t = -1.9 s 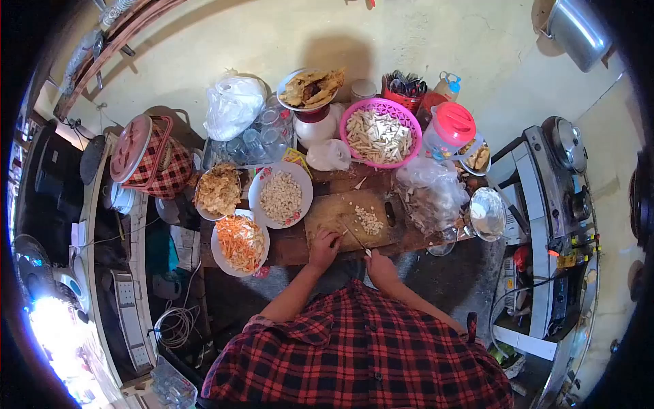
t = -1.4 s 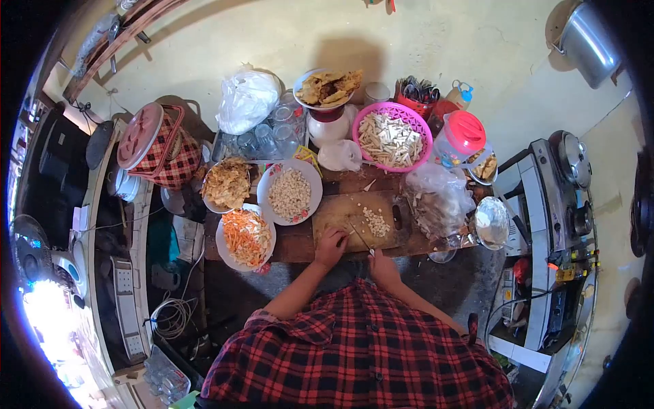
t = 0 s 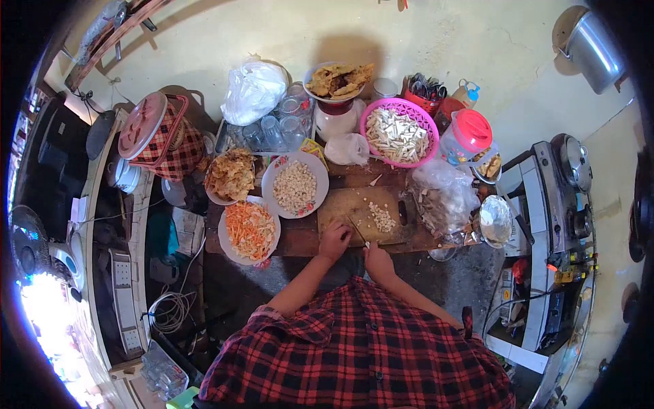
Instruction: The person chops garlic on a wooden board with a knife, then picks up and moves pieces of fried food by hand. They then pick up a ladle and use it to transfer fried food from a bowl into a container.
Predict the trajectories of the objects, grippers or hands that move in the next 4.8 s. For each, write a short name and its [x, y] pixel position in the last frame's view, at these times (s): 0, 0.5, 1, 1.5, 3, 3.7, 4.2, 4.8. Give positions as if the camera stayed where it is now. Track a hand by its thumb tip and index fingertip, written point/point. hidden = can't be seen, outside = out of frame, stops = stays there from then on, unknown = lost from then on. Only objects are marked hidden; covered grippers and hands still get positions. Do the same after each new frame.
kitchen knife: [361, 234] [359, 232] [359, 234] [357, 235] [401, 210] [376, 231] [369, 237] [369, 235]
left hand: [351, 232]/[350, 229] [351, 232]/[349, 227] [350, 232]/[349, 230] [349, 231]/[348, 230] [392, 128]/[394, 122] [346, 227]/[342, 221] [352, 231]/[350, 226] [353, 229]/[350, 228]
right hand: [364, 248]/[373, 248] [364, 247]/[371, 246] [362, 247]/[370, 247] [362, 249]/[370, 247] [404, 224]/[403, 230] [380, 245]/[386, 244] [374, 250]/[381, 246] [375, 250]/[382, 250]

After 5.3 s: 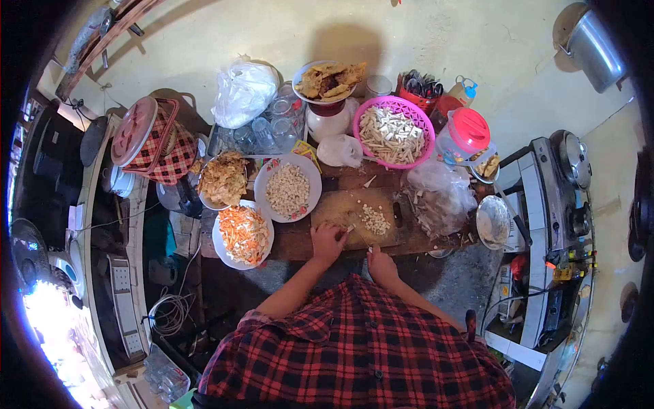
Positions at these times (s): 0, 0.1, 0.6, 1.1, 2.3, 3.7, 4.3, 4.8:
kitchen knife: [365, 240] [364, 239] [360, 234] [360, 238] [356, 238] stops
right hand: [369, 254]/[375, 253] [369, 253]/[376, 253] [364, 248]/[371, 248] [364, 252]/[372, 251] [362, 254]/[371, 250] [359, 254]/[366, 253] stops

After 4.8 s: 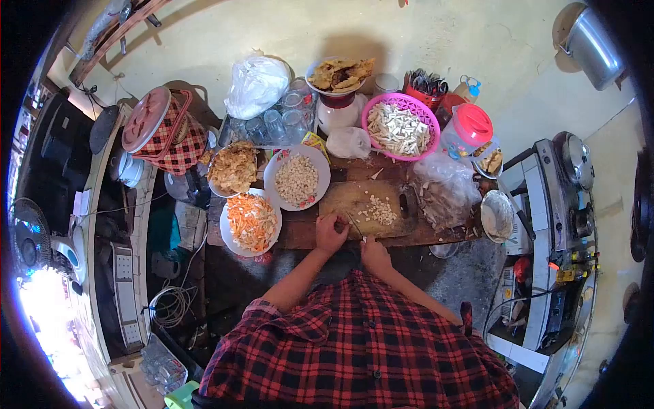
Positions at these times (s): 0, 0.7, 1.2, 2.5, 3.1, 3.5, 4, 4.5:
kitchen knife: [359, 230] [355, 230] [357, 228] [349, 226] [389, 224] [406, 216] [409, 209] [373, 225]
left hand: [348, 225]/[343, 222] [346, 225]/[341, 222] [347, 226]/[340, 222] [344, 225]/[340, 222] [352, 222]/[348, 217] [382, 176]/[380, 166] [393, 126]/[390, 118] [368, 168]/[365, 164]
right hand: [362, 243]/[369, 244] [359, 242]/[366, 242] [360, 240]/[368, 241] [355, 238]/[362, 238] [396, 239]/[399, 241] [407, 229]/[410, 233] [410, 223]/[413, 228] [384, 234]/[387, 234]

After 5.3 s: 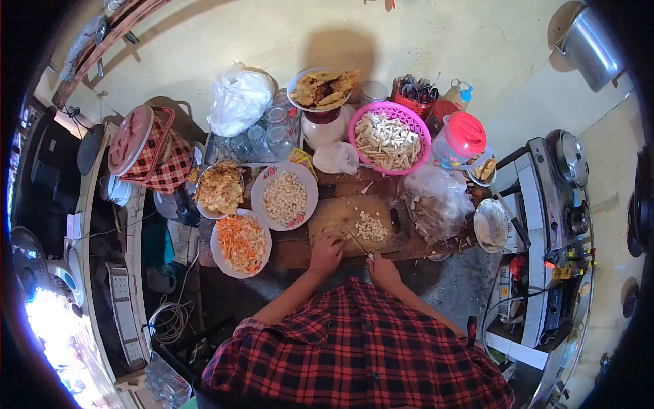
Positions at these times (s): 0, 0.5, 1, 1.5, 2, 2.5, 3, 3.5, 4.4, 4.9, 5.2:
kitchen knife: [362, 246] [358, 244] [359, 248] [358, 246] [354, 245] [351, 247] [349, 249] [349, 249] [345, 246] [383, 228] [404, 225]
left hand: [341, 249]/[344, 240] [341, 249]/[345, 240] [341, 249]/[344, 242] [341, 249]/[343, 242] [340, 249]/[342, 242] [340, 249]/[341, 244] [338, 249]/[338, 245] [339, 250]/[338, 246] [339, 249]/[338, 243] [359, 230]/[359, 225] [371, 196]/[365, 192]
right hand: [368, 260]/[375, 258] [363, 257]/[371, 255] [365, 261]/[372, 257] [362, 258]/[370, 258] [357, 257]/[365, 255] [356, 259]/[364, 258] [354, 261]/[363, 259] [353, 261]/[361, 260] [351, 256]/[358, 254] [388, 245]/[392, 247] [404, 237]/[407, 241]

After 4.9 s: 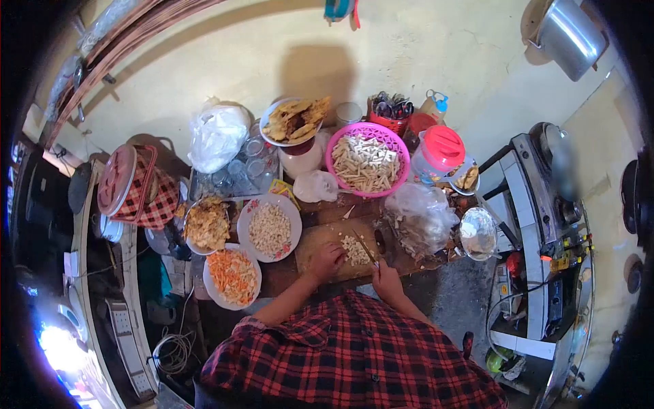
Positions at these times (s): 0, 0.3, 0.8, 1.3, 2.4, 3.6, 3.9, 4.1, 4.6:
kitchen knife: [368, 252] [388, 246] [364, 250] [356, 267] [345, 267] [341, 272] stops
thin tapered pale food strip: [348, 213] [348, 213] [337, 212] [334, 263] [333, 264] [332, 265] stops
left hand: [344, 255]/[344, 251] [353, 221]/[347, 218] [336, 219]/[331, 217] [331, 268]/[328, 268] [330, 273]/[330, 271] [328, 275]/[329, 269] stops
right hand: [374, 268]/[379, 268] [389, 258]/[393, 261] [375, 259]/[380, 261] [361, 279]/[368, 278] [352, 280]/[360, 278] [346, 284]/[355, 280] [345, 283]/[353, 280] stops

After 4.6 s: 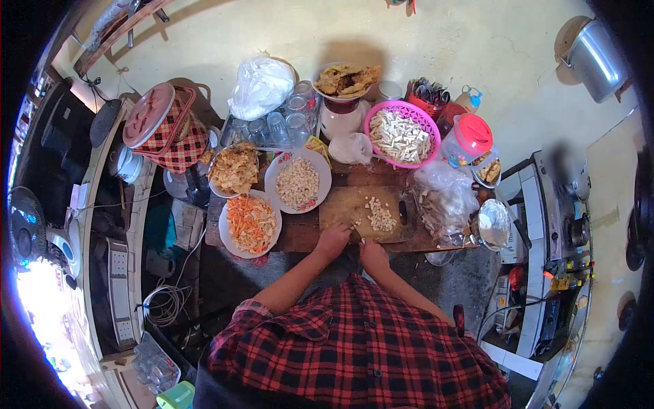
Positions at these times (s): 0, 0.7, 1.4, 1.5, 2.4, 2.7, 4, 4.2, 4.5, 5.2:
kitchen knife: [358, 233] [357, 233] [355, 234] [355, 233] [369, 215] [392, 200] [367, 229] [371, 228] [367, 229] [367, 232]
left hand: [347, 238]/[349, 233] [347, 235]/[347, 233] [348, 234]/[345, 230] [348, 234]/[345, 229] [354, 224]/[352, 220] [371, 200]/[372, 192] [347, 211]/[345, 206] [350, 220]/[348, 215] [356, 222]/[355, 219] [353, 231]/[355, 221]
right hand: [362, 244]/[368, 247] [359, 243]/[367, 245] [358, 245]/[366, 245] [358, 245]/[366, 245] [373, 231]/[378, 235] [391, 214]/[392, 222] [376, 244]/[380, 246] [377, 242]/[383, 243] [370, 243]/[377, 243] [371, 244]/[379, 243]

